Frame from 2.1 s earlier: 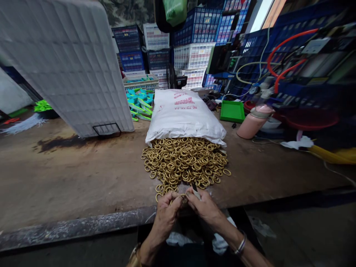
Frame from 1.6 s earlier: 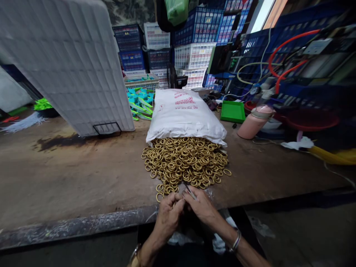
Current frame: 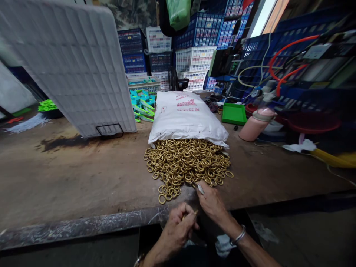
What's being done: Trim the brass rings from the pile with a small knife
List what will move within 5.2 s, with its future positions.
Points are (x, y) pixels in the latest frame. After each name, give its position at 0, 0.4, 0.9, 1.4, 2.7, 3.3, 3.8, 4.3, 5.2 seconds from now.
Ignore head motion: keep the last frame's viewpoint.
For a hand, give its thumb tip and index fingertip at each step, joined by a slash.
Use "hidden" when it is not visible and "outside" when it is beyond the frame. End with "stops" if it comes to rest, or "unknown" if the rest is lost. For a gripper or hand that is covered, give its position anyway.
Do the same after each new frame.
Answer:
small knife with white-wrapped handle: (199, 188) (193, 187) (188, 186) (197, 187) (197, 190) (194, 192) (193, 193) (194, 193) (190, 195)
brass ring: hidden hidden hidden (189, 186) (186, 194) (186, 199) (185, 200) (186, 200) (182, 205)
left hand: (195, 211)/(194, 223) (205, 244)/(203, 250) (194, 234)/(198, 236) (197, 234)/(199, 229) (181, 196)/(185, 193) (182, 202)/(190, 202) (187, 203)/(188, 208) (186, 200)/(187, 207) (183, 205)/(183, 215)
right hand: (200, 190)/(196, 191) (196, 190)/(190, 179) (195, 188)/(188, 182) (197, 190)/(191, 184) (189, 190)/(190, 195) (188, 192)/(191, 200) (184, 191)/(186, 200) (188, 187)/(188, 201) (200, 204)/(192, 198)

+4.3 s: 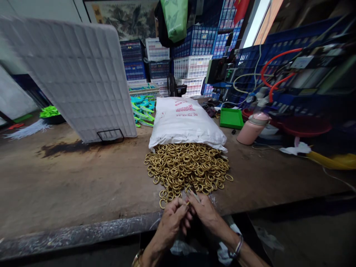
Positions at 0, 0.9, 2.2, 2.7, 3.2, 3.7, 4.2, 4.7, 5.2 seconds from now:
small knife with white-wrapped handle: (195, 197) (191, 200) (201, 195) (198, 192) (198, 195) (203, 193) (192, 194) (191, 193) (201, 193)
brass ring: hidden hidden (190, 191) (190, 193) (190, 193) (191, 199) (172, 211) (173, 215) hidden
left hand: (187, 203)/(189, 211) (185, 209)/(185, 219) (189, 194)/(188, 194) (192, 195)/(193, 201) (189, 190)/(190, 199) (188, 196)/(189, 205) (176, 195)/(178, 193) (178, 197)/(179, 203) (188, 191)/(186, 193)
right hand: (188, 191)/(189, 205) (201, 208)/(193, 202) (192, 192)/(192, 197) (190, 189)/(195, 199) (195, 194)/(196, 201) (208, 199)/(201, 197) (196, 197)/(193, 193) (196, 195)/(194, 193) (194, 190)/(196, 196)

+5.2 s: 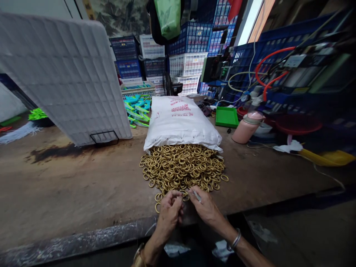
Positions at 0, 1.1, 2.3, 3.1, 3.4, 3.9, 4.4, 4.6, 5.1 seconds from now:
small knife with white-wrapped handle: (197, 196) (192, 194) (185, 199) (208, 186) (199, 182) (189, 196) (193, 193) (195, 194) (190, 194)
brass ring: (188, 193) (183, 195) (177, 196) (176, 198) (177, 198) (171, 209) (171, 211) hidden hidden
left hand: (183, 195)/(182, 196) (183, 200)/(187, 204) (181, 193)/(179, 200) (175, 195)/(177, 199) (175, 197)/(178, 193) (173, 194)/(174, 202) (175, 195)/(172, 201) (177, 194)/(176, 196) (183, 198)/(184, 205)
right hand: (189, 192)/(191, 199) (184, 193)/(189, 199) (192, 205)/(184, 200) (208, 186)/(204, 184) (203, 185)/(196, 172) (191, 199)/(187, 194) (192, 195)/(191, 195) (190, 192)/(191, 195) (183, 192)/(187, 200)

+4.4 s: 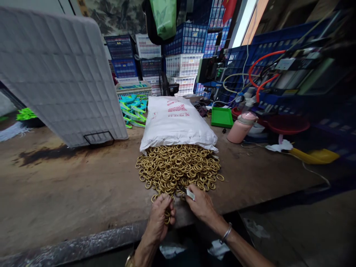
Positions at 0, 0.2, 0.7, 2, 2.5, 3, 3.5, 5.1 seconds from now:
small knife with white-wrapped handle: (189, 194) (191, 194) (186, 194) (181, 202) (188, 196) (188, 197) (188, 197) hidden
brass ring: hidden (184, 192) (179, 195) (174, 200) (177, 201) hidden hidden hidden
left hand: (171, 196)/(169, 202) (173, 195)/(172, 197) (179, 199)/(181, 206) (177, 198)/(176, 205) (177, 198)/(176, 207) (170, 204)/(173, 208) (170, 228)/(173, 238) unknown
right hand: (189, 195)/(187, 195) (186, 193)/(188, 196) (180, 193)/(184, 200) (188, 207)/(180, 202) (187, 199)/(183, 201) unknown

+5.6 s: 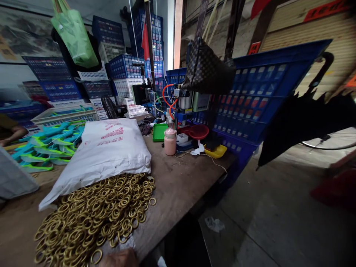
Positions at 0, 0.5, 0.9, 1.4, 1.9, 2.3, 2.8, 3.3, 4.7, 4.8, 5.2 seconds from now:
small knife with white-wrapped handle: hidden outside (132, 243) (119, 246) (134, 235) (124, 232) (118, 251) (121, 243) (120, 227) (124, 224) (126, 227)
brass ring: hidden hidden hidden hidden hidden (106, 249) (105, 256) outside hidden hidden hidden

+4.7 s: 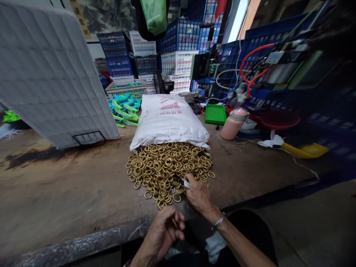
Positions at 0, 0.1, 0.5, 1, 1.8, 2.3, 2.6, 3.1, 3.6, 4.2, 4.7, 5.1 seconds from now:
small knife with white-wrapped handle: (184, 182) (188, 182) (197, 184) (193, 186) (187, 199) (180, 206) (190, 198) (178, 203) (187, 200) (186, 198) (183, 207) (181, 202)
brass ring: hidden hidden (186, 184) (181, 194) (176, 200) (171, 204) (181, 218) (166, 217) hidden hidden hidden hidden
brass ring: hidden hidden hidden hidden hidden hidden hidden hidden (179, 198) (175, 205) (172, 207) (174, 212)
left hand: (174, 206)/(177, 219) (177, 206)/(178, 215) (181, 191)/(179, 190) (177, 203)/(184, 196) (178, 201)/(180, 214) (175, 202)/(176, 210) (178, 216)/(178, 226) (166, 213)/(172, 212) (169, 202)/(170, 201) (175, 206)/(175, 214) (172, 204)/(173, 214) (173, 212)/(173, 225)
right hand: (190, 186)/(185, 181) (191, 184)/(186, 180) (188, 181)/(186, 182) (184, 194)/(188, 199) (179, 197)/(182, 205) (187, 212)/(179, 210) (196, 205)/(189, 201) (184, 206)/(178, 198) (184, 200)/(181, 203) (176, 200)/(180, 210) (181, 208)/(179, 212) (189, 210)/(182, 206)

